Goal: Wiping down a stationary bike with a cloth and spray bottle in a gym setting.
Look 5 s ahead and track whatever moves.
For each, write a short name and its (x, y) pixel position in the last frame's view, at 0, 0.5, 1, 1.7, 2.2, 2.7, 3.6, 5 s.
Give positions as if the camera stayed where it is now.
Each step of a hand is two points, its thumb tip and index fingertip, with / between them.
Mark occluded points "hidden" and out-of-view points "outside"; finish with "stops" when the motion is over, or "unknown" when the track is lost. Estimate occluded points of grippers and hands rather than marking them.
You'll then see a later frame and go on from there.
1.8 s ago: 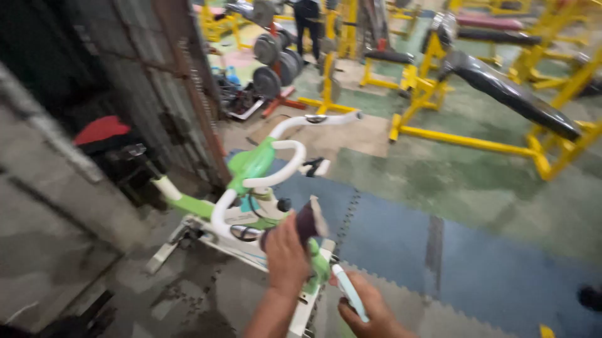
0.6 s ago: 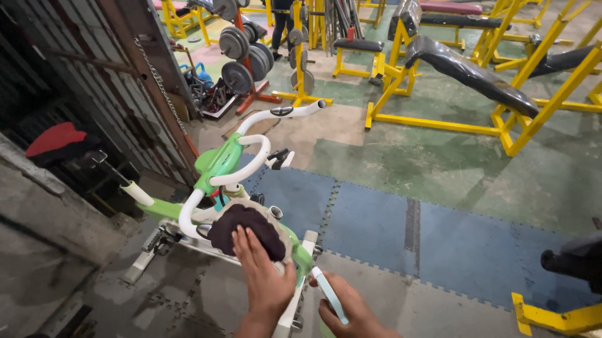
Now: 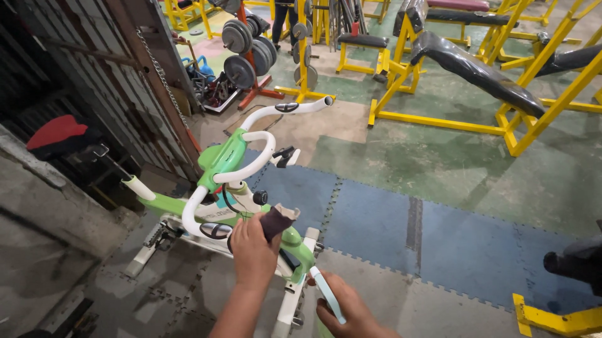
dark purple and beige cloth: (272, 223) (259, 237) (256, 233) (205, 226) (194, 224) (172, 245) (284, 209) (252, 233)
green spray bottle with pale blue head: (328, 298) (326, 298) (323, 295) (334, 301) (340, 309) (347, 308) (344, 311) (320, 311)
left hand: (279, 235)/(263, 216) (255, 242)/(252, 226) (258, 232)/(227, 217) (204, 215)/(197, 221) (199, 214)/(202, 222) (130, 249)/(168, 240) (291, 215)/(279, 208) (276, 242)/(255, 224)
right hand: (322, 306)/(309, 281) (323, 307)/(309, 282) (318, 305)/(305, 281) (328, 308)/(317, 282) (331, 315)/(319, 289) (336, 316)/(328, 284) (337, 322)/(324, 292) (319, 321)/(299, 286)

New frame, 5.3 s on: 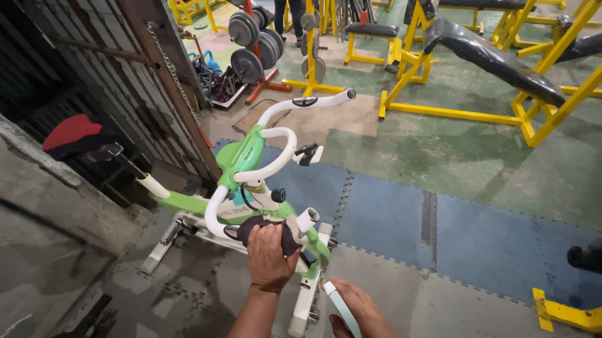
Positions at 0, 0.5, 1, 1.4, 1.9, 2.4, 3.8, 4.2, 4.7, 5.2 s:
dark purple and beige cloth: (273, 232) (277, 237) (265, 236) (246, 230) (223, 228) (224, 225) (270, 224) (268, 222) (266, 228) (269, 232)
green spray bottle with pale blue head: (343, 313) (338, 301) (330, 298) (320, 298) (320, 299) (323, 292) (350, 261) (335, 279) (314, 304) (317, 311)
left hand: (302, 245)/(280, 225) (288, 241)/(280, 226) (278, 244)/(271, 224) (255, 236)/(251, 219) (231, 233)/(229, 221) (229, 229)/(232, 226) (287, 235)/(280, 215) (286, 238)/(282, 215) (283, 242)/(276, 217) (276, 233)/(271, 224)
right hand: (340, 324)/(323, 288) (333, 307)/(321, 276) (325, 307)/(312, 273) (324, 308)/(299, 276) (321, 306)/(299, 275) (313, 298)/(303, 268) (347, 271)/(325, 249) (336, 289)/(313, 267) (316, 319)/(293, 287) (324, 324)/(295, 295)

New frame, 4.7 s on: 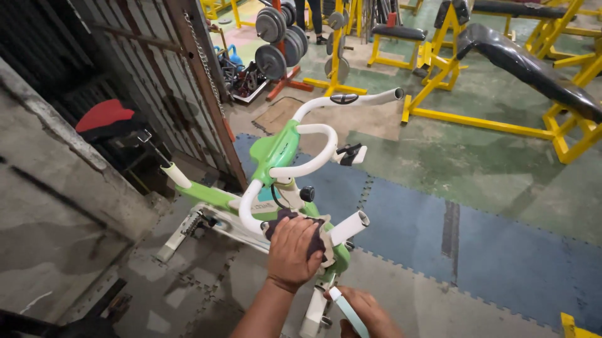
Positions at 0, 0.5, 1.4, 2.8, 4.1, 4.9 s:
dark purple and beige cloth: (306, 233) (309, 238) (288, 233) (258, 197) (297, 259) (402, 256)
green spray bottle with pale blue head: (349, 315) (353, 323) (354, 322) (359, 320) (412, 304) (500, 293)
left hand: (324, 249)/(316, 223) (316, 239)/(311, 229) (294, 235)/(292, 220) (265, 202)/(242, 193) (276, 244)/(288, 234) (399, 253)/(399, 251)
right hand: (351, 330)/(327, 295) (360, 337)/(331, 304) (353, 334)/(333, 304) (354, 331)/(338, 301) (399, 293)/(394, 295) (489, 301)/(474, 282)

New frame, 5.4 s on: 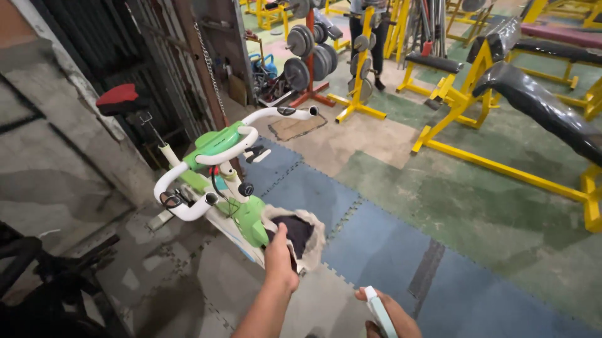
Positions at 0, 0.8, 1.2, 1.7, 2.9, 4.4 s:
dark purple and beige cloth: (295, 236) (249, 143) (208, 130) (247, 106) (244, 129) (252, 135)
green spray bottle with pale blue head: (381, 315) (364, 268) (338, 240) (311, 179) (303, 150) (305, 151)
left hand: (279, 227)/(290, 228) (247, 155)/(240, 147) (203, 146)/(201, 128) (238, 115)/(245, 109) (236, 116)/(245, 137) (254, 142)/(238, 137)
right hand: (364, 294)/(365, 313) (358, 255)/(348, 263) (329, 228)/(322, 237) (308, 188)/(296, 166) (301, 154)/(284, 143) (302, 157)/(289, 141)

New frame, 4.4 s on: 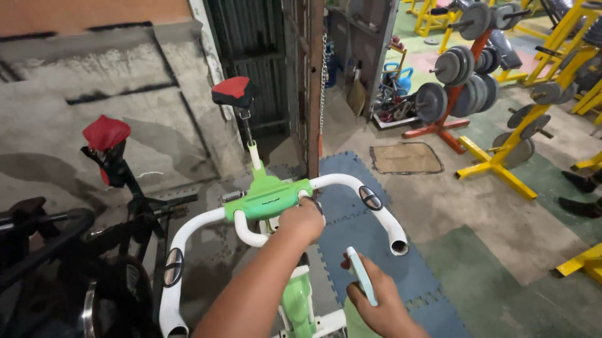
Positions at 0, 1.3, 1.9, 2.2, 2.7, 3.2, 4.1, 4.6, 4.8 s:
dark purple and beige cloth: (315, 207) (314, 203) (269, 232) (255, 214) (253, 203) (254, 214) (293, 225) (321, 219) (321, 218)
green spray bottle with pale blue head: (362, 284) (375, 312) (348, 312) (347, 314) (348, 313) (345, 314) (355, 309) (410, 336) outside
left hand: (312, 218)/(299, 201) (310, 212)/(301, 197) (276, 232)/(277, 222) (259, 221)/(262, 226) (249, 208)/(242, 196) (278, 223)/(280, 218) (317, 211)/(307, 195) (308, 202)/(305, 198) (311, 201)/(307, 195)
right hand: (353, 290)/(348, 255) (368, 322)/(360, 286) (342, 322)/(331, 292) (338, 323)/(330, 291) (340, 322)/(331, 291) (337, 324)/(330, 293) (350, 322)/(342, 287) outside/(396, 312) outside/(405, 317)

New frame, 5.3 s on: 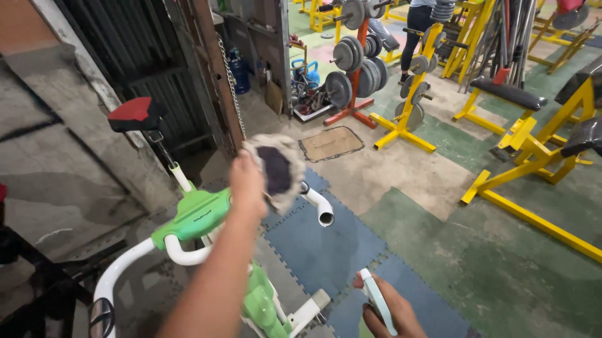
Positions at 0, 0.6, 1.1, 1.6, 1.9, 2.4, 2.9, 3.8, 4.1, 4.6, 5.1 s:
dark purple and beige cloth: (275, 172) (302, 211) (299, 202) (328, 226) (330, 224) (334, 227) (324, 229) (332, 231) (329, 236) (322, 219) (324, 213)
green spray bottle with pale blue head: (378, 303) (379, 303) (386, 306) (396, 321) (391, 322) (387, 320) (377, 311) (370, 301) (369, 300) (374, 300) (386, 318)
left hand: (240, 153)/(257, 161) (338, 220)/(329, 192) (331, 215)/(322, 222) (326, 199)/(325, 206) (309, 197)/(325, 208) (303, 214)/(319, 206) (286, 213)/(310, 207) (306, 221)/(318, 214) (305, 221)/(320, 216) (314, 205)/(314, 201) (319, 206)/(330, 213)
right hand: (368, 311)/(361, 280) (371, 311)/(363, 277) (374, 313)/(369, 278) (382, 326)/(372, 290) (380, 328)/(367, 294) (375, 329)/(361, 290) (367, 318)/(352, 285) (361, 307)/(349, 274) (361, 306)/(348, 276) (368, 306)/(354, 275) (377, 317)/(367, 282)

